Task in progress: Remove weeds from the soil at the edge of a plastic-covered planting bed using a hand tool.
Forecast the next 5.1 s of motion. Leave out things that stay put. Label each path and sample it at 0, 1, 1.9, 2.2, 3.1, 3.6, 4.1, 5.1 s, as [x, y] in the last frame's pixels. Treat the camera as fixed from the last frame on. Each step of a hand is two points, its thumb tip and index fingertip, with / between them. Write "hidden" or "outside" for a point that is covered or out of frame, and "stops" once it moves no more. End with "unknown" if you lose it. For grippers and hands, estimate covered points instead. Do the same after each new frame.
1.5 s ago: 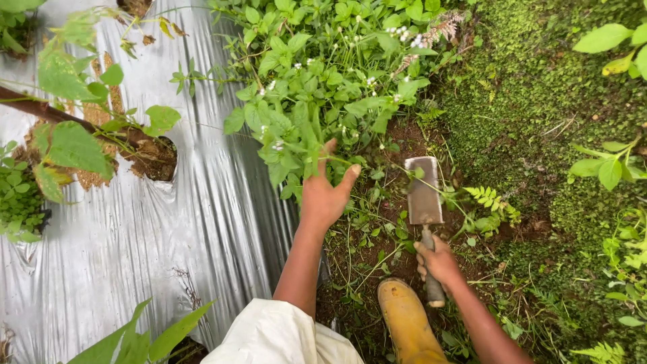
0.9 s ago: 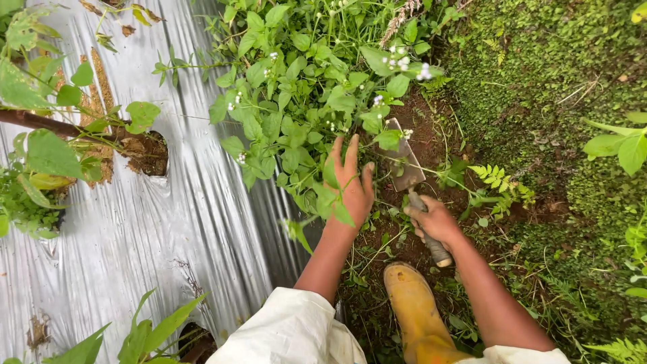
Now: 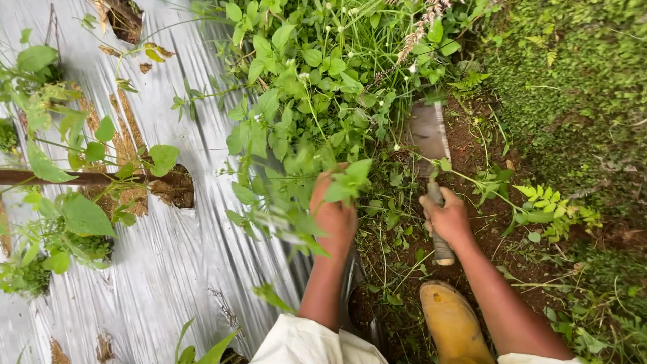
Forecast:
flat-bladed weeding knife with grey handle: [433, 174] [439, 149] [444, 144] [442, 162] [434, 186] [429, 186] [451, 174] [459, 175]
bunch of leafy weeds with small white flowers: [298, 187] [245, 222] [235, 216] [248, 213] [258, 222] [257, 229] [259, 230] [261, 234]
left hand: [342, 183]/[343, 175] [275, 218]/[272, 216] [278, 209]/[281, 205] [286, 215]/[287, 211] [297, 229]/[292, 230] stops
right hand: [426, 200]/[430, 197] [430, 182]/[434, 180] [433, 170]/[451, 156] [436, 183]/[440, 178] [436, 205]/[436, 201] [429, 210]/[428, 202] [437, 206]/[442, 207] [447, 204]/[451, 197]

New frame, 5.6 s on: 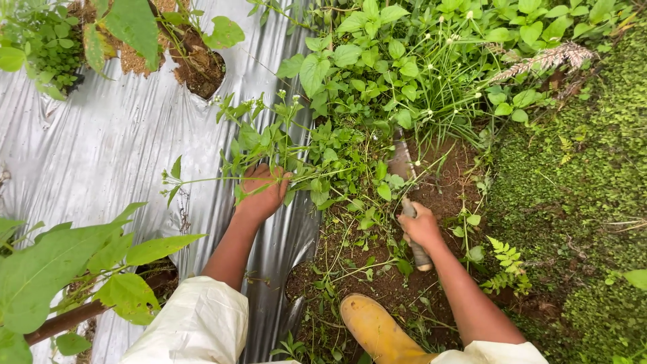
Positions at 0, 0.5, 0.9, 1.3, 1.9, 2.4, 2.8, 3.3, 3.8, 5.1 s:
flat-bladed weeding knife with grey handle: [407, 199] [404, 188] [406, 193] [405, 202] [393, 194] [399, 188] [394, 191] [387, 192] [390, 194] [393, 186]
bunch of leafy weeds with small white flowers: [273, 157] [288, 169] [340, 190] [339, 193] [342, 192] [342, 190] [342, 191] [333, 188] [332, 207] [337, 193]
left hand: [290, 175]/[278, 177] [306, 202]/[301, 193] [339, 211]/[333, 212] [336, 214]/[335, 215] [336, 217]/[339, 218] [340, 218]/[338, 220] [344, 219]/[341, 220] [326, 228]/[316, 239] [324, 220]/[309, 195] [343, 222]/[337, 219]
right hand: [404, 217]/[405, 211] [400, 201]/[405, 189] [395, 204]/[402, 211] [400, 207]/[405, 212] [392, 214]/[395, 215] [387, 222]/[388, 220] [394, 219]/[393, 216] [386, 224]/[382, 225] [389, 226]/[393, 219] [390, 212]/[390, 212]

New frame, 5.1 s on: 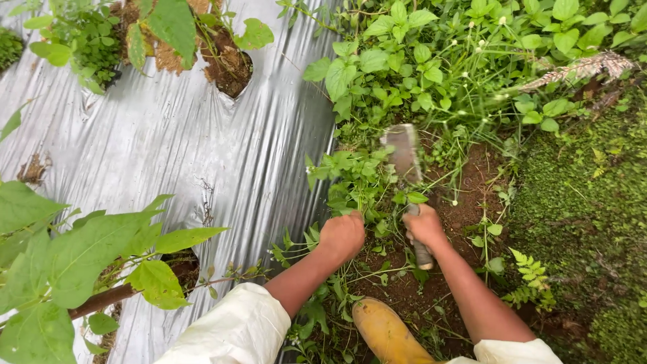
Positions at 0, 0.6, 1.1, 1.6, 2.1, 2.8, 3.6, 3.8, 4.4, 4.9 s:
flat-bladed weeding knife with grey handle: [410, 192] [417, 193] [405, 200] [400, 199] [400, 201] [399, 202] [399, 203] [399, 203] [406, 200] [410, 197]
left hand: [359, 226]/[353, 224] [361, 226]/[355, 227] [363, 227]/[354, 228] [355, 224]/[341, 229] [345, 221]/[331, 228] [338, 221]/[325, 226] [337, 219]/[324, 218] [336, 218]/[324, 216] [333, 216]/[322, 219] [332, 215]/[322, 219]
right hand: [407, 218]/[407, 218] [408, 218]/[409, 218] [401, 224]/[399, 224] [399, 224]/[406, 215] [399, 226]/[400, 219] [397, 227]/[396, 224] [398, 228]/[399, 221] [399, 228]/[400, 221] [401, 226]/[402, 221] [404, 221]/[407, 215]

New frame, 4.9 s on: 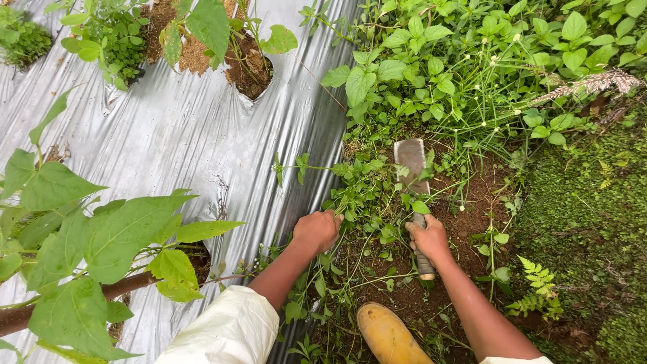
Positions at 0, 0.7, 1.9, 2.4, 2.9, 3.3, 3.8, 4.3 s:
flat-bladed weeding knife with grey handle: [417, 204] [409, 206] [405, 208] [408, 204] [415, 207] [400, 213] [418, 195] [416, 208]
bunch of leafy weeds with small white flowers: [359, 198] [359, 199] [359, 202] [363, 199] [363, 203] [359, 205] [376, 215] [361, 211]
left hand: [339, 217]/[328, 222] [338, 217]/[327, 222] [342, 220]/[330, 226] [353, 226]/[340, 233] [356, 227]/[342, 233] [359, 228]/[346, 231] [367, 251]/[357, 256] [367, 239]/[365, 210]
right hand: [410, 227]/[413, 222] [409, 230]/[409, 225] [407, 231]/[407, 228] [404, 234]/[406, 224] [403, 236]/[403, 231] [403, 236]/[401, 234] [406, 225]/[407, 222] [409, 238]/[412, 231]

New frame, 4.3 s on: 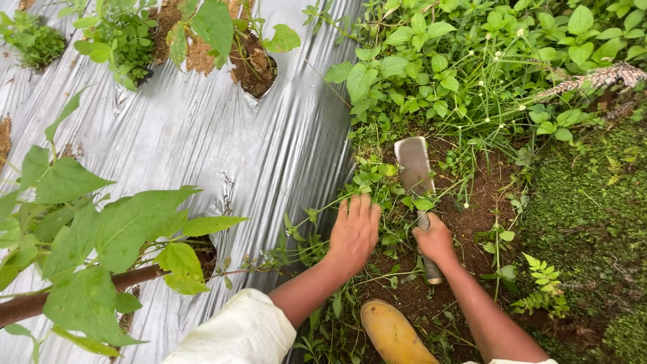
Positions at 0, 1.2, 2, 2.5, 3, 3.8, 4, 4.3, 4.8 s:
flat-bladed weeding knife with grey handle: [421, 204] [425, 199] [425, 212] [444, 214] [451, 211] [431, 200] [422, 210] [424, 208] [419, 226]
bunch of leafy weeds with small white flowers: [364, 207] [366, 225] [373, 223] [374, 225] [385, 221] [380, 222] [381, 222] [381, 227] [380, 259]
left hand: [371, 235]/[368, 206] [356, 259]/[351, 264] [350, 237]/[360, 203] [353, 245]/[365, 189] [370, 245]/[377, 197] [366, 226]/[371, 213] [369, 226]/[370, 215] [370, 226]/[367, 224] [370, 266]/[367, 265]
right hand: [414, 235]/[417, 227] [422, 230]/[421, 220] [427, 244]/[427, 236] [439, 240]/[441, 231] [446, 231]/[448, 227] [427, 230]/[430, 225] [428, 239]/[428, 232] [429, 234]/[429, 230] [430, 257]/[429, 250]

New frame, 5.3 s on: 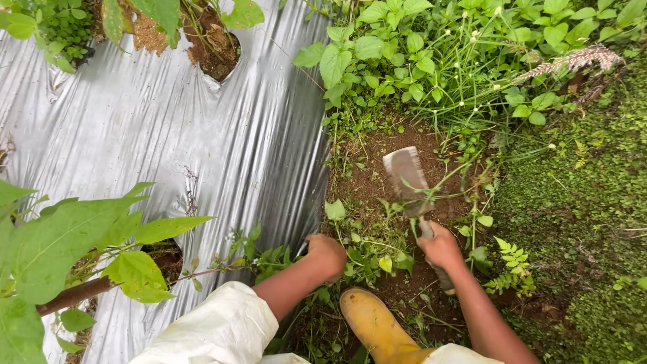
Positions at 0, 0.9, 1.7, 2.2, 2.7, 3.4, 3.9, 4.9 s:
flat-bladed weeding knife with grey handle: [420, 213] [443, 205] [393, 205] [373, 212] [371, 198] [363, 175] [366, 175] [376, 165]
bunch of leafy weeds with small white flowers: [349, 263] [361, 268] [297, 312] hidden hidden hidden hidden hidden
left hand: [326, 272]/[323, 267] [357, 297]/[370, 247] [295, 357]/[300, 346] unknown
right hand: [419, 243]/[421, 232] [427, 225]/[430, 225] [397, 231]/[398, 219] [377, 233]/[376, 230] [375, 205]/[375, 202] [361, 191]/[363, 196] [359, 190]/[361, 196] [372, 177]/[379, 174]

